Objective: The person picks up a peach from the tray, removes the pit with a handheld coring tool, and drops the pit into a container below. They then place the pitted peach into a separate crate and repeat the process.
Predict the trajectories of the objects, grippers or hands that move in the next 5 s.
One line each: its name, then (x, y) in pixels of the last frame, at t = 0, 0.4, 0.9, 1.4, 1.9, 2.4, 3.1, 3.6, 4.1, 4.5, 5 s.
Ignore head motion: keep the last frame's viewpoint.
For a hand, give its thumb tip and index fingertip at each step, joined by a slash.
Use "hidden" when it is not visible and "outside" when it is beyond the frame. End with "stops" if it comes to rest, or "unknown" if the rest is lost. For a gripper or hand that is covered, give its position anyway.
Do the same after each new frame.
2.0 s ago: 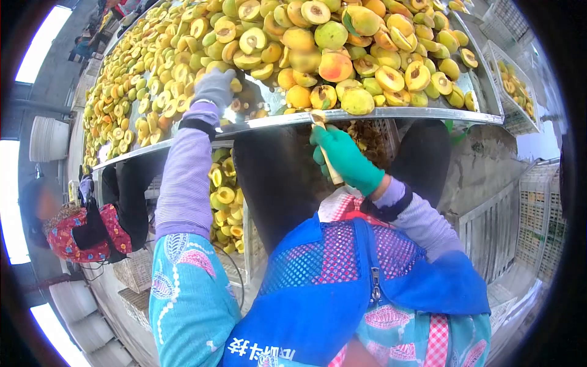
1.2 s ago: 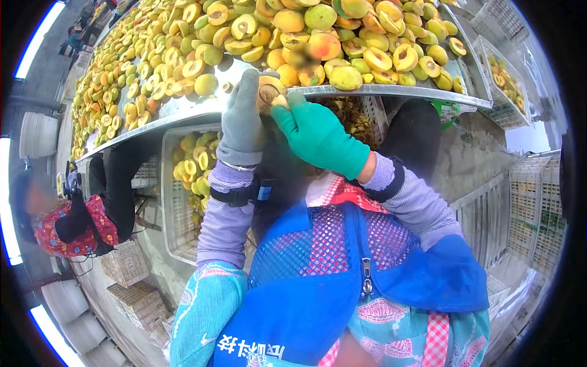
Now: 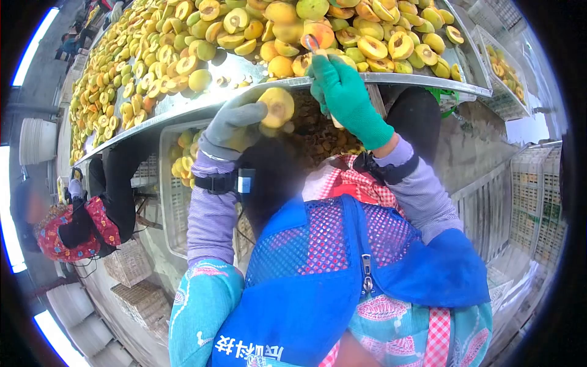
wooden-handled coring tool: (323, 78) (299, 107) (303, 133) (306, 143) (305, 136) (300, 136) (309, 143) (302, 144) (300, 98) (281, 82) (284, 97)
yellow peach half: (275, 106) (279, 99) (291, 95) (294, 103) (295, 94) (298, 89) (298, 102) (193, 151) hidden hidden hidden
yellow-green peach half: (200, 80) (200, 80) (200, 80) (200, 80) (200, 80) (200, 80) (200, 80) (200, 80) (192, 73) (260, 72) (268, 93)
left hand: (260, 100)/(284, 86) (265, 78)/(278, 81) (276, 82)/(282, 83) (282, 69)/(303, 87) (285, 63)/(304, 83) (290, 62)/(304, 78) (278, 70)/(306, 90) (176, 131)/(183, 127) (205, 70)/(201, 62) (239, 57)/(261, 52) (276, 85)/(273, 68)
right hand: (305, 78)/(303, 83) (293, 117)/(300, 111) (290, 112)/(288, 127) (301, 110)/(292, 136) (297, 101)/(293, 129) (293, 99)/(288, 122) (293, 111)/(284, 136) (291, 132)/(284, 138) (292, 97)/(297, 108) (280, 95)/(283, 88) (280, 116)/(287, 104)

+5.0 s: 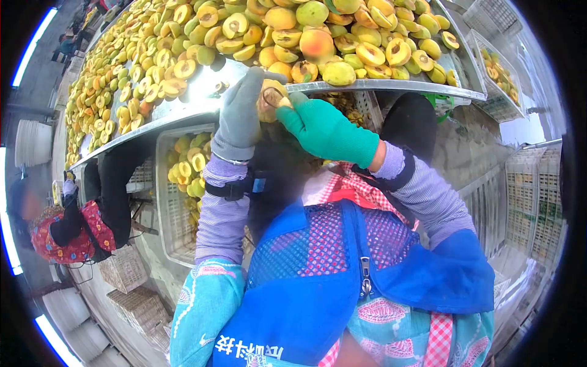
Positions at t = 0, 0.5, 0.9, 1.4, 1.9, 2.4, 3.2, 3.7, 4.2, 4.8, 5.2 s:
wooden-handled coring tool: (285, 104) (294, 116) (304, 150) (303, 142) (305, 148) (335, 125) (291, 102) (294, 145) (325, 151) (297, 90) (297, 102)
yellow-green peach half: (270, 99) (288, 103) (293, 105) (296, 99) (193, 153) hidden hidden hidden hidden hidden hidden
orange peach half: (280, 71) (280, 71) (280, 71) (280, 71) (280, 71) (264, 71) (286, 88) (279, 102) hidden hidden hidden
orange peach half: hidden hidden hidden hidden hidden hidden (282, 67) (282, 67) (282, 67) (275, 76) (289, 94)
left hand: (277, 91)/(275, 74) (282, 94)/(288, 91) (289, 99)/(296, 90) (286, 72)/(303, 85) (182, 137)/(190, 138) (268, 70)/(257, 58) (269, 65)/(289, 68) (260, 79)/(288, 86) (268, 69)/(257, 60) (273, 69)/(279, 61) (286, 79)/(288, 78)
right hand: (281, 122)/(287, 111) (288, 120)/(294, 123) (290, 119)/(286, 139) (294, 110)/(287, 131) (301, 129)/(302, 147) (327, 97)/(321, 112) (285, 108)/(289, 111) (283, 111)/(274, 137) (318, 128)/(311, 144) (298, 91)/(302, 91) (293, 113)/(300, 110)

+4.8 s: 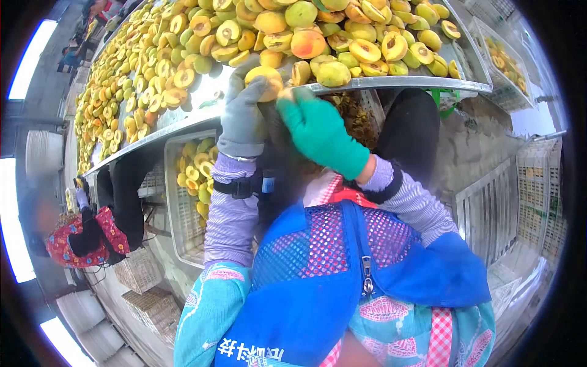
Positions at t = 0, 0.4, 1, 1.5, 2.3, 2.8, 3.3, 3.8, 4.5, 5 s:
wooden-handled coring tool: (286, 96) (286, 108) (296, 153) (278, 160) (312, 91) (287, 104) (290, 141) (290, 152) (289, 149) (316, 132)
orange peach half: (263, 83) (277, 101) (284, 107) (253, 119) hidden hidden hidden hidden hidden hidden
yellow-orange peach half: (271, 58) (271, 58) (271, 58) (271, 58) (256, 68) (276, 90) (280, 101) (280, 102) (269, 104) hidden
left hand: (260, 78)/(267, 68) (271, 87)/(274, 86) (270, 83)/(289, 90) (233, 97)/(259, 100) (255, 58)/(267, 58) (256, 72)/(277, 81) (260, 80)/(281, 90) (266, 79)/(285, 94) (239, 99)/(262, 102) (250, 71)/(243, 59)
right hand: (286, 97)/(292, 97) (282, 120)/(291, 116) (287, 122)/(279, 144) (266, 131)/(262, 159) (305, 99)/(311, 99) (284, 122)/(285, 109) (275, 129)/(282, 120) (278, 122)/(276, 133) (281, 120)/(278, 144) (307, 107)/(303, 123)

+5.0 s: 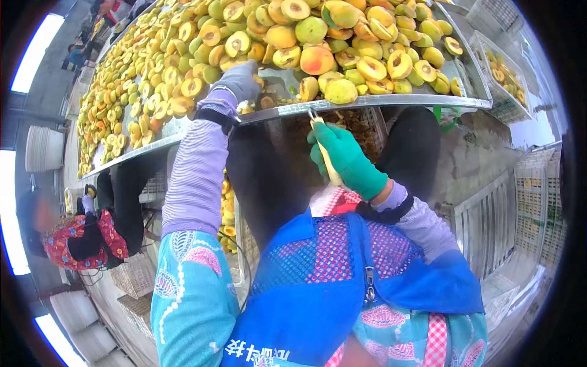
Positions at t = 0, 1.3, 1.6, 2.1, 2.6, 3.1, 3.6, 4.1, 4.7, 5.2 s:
wooden-handled coring tool: (324, 149) (291, 171) (282, 176) (312, 168) (275, 126) (290, 166) (334, 159) (287, 127) (279, 127) (291, 162)
pale yellow peach half: (254, 80) (277, 126) (267, 131) hidden hidden hidden hidden hidden hidden hidden
yellow-orange peach half: (182, 106) (182, 106) (182, 106) (180, 105) (265, 118) (277, 121) (201, 180) hidden hidden hidden
yellow-orange peach half: (192, 86) (192, 86) (192, 86) (192, 86) (192, 86) (192, 86) (192, 86) (211, 103) (271, 114) (283, 118)
left hand: (259, 84)/(252, 72) (257, 104)/(282, 113) (246, 111)/(271, 119) (180, 100)/(164, 108) (249, 107)/(262, 100) (253, 102)/(272, 104) (193, 143)/(191, 146) (219, 98)/(217, 90) (250, 96)/(267, 95) (267, 95)/(288, 105)
right hand: (316, 123)/(311, 139) (280, 139)/(272, 166) (268, 144)/(265, 172) (303, 147)/(301, 166) (270, 137)/(280, 131) (274, 141)/(274, 156) (326, 137)/(321, 157) (271, 119)/(275, 119) (276, 140)/(282, 134) (284, 134)/(274, 155)

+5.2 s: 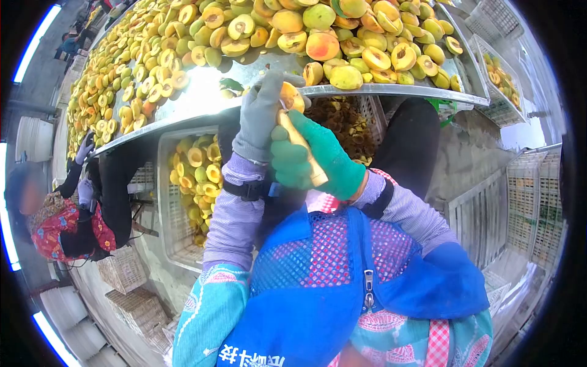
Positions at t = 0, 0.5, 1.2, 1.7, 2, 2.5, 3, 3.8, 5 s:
wooden-handled coring tool: (299, 142) (343, 144) (323, 59) outside outside (285, 83) (276, 93) (274, 110) (291, 136)
yellow-orange peach half: (291, 98) (207, 175) hidden hidden hidden hidden hidden hidden hidden
yellow-green peach half: hidden hidden hidden hidden hidden (232, 73) (249, 91) (266, 100) (288, 92)
left hand: (276, 73)/(296, 86) (191, 155)/(191, 160) (151, 72)/(154, 69) outside (251, 20)/(241, 15) (237, 75)/(219, 63) (250, 83)/(244, 70) (258, 80)/(263, 80) (271, 61)/(291, 72)
right hand: (292, 113)/(282, 134) (337, 119)/(327, 136) (313, 45)/(314, 56) outside outside (284, 88)/(290, 93) (273, 105)/(285, 100) (274, 124)/(278, 114) (283, 114)/(282, 132)

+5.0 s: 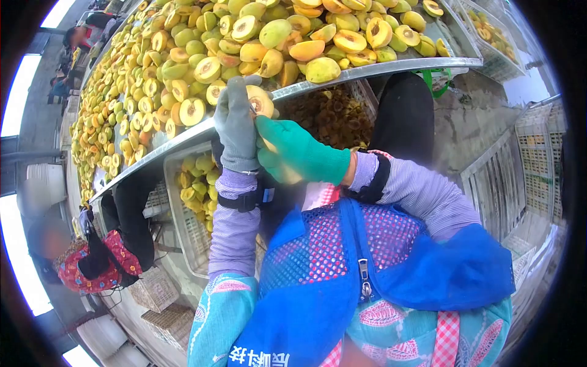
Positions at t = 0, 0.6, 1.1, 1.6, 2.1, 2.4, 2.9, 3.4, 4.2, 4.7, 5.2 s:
wooden-handled coring tool: (271, 145) (278, 152) (318, 158) (301, 138) (266, 109) (267, 104) (271, 140) (284, 145) (300, 135) (291, 145) (287, 137)
large yellow peach half: (192, 111) (192, 111) (192, 111) (191, 110) (240, 101) (248, 101) (253, 98) (263, 106) (277, 99) (277, 107) (271, 97)
left hand: (232, 77)/(259, 81) (234, 87)/(269, 92) (180, 150)/(174, 147) (193, 116)/(186, 98) (216, 90)/(238, 77) (230, 90)/(240, 78) (229, 88)/(237, 78) (247, 85)/(256, 84) (270, 95)/(273, 82) (271, 101)/(277, 88) (260, 76)/(269, 79)
right hand: (259, 125)/(261, 144) (262, 123)/(263, 152) (303, 135)/(304, 150) (289, 115)/(291, 134) (262, 125)/(275, 114) (264, 125)/(273, 111) (262, 149)/(258, 137) (264, 122)/(269, 143) (275, 110)/(281, 133) (273, 114)/(274, 134) (267, 108)/(270, 129)

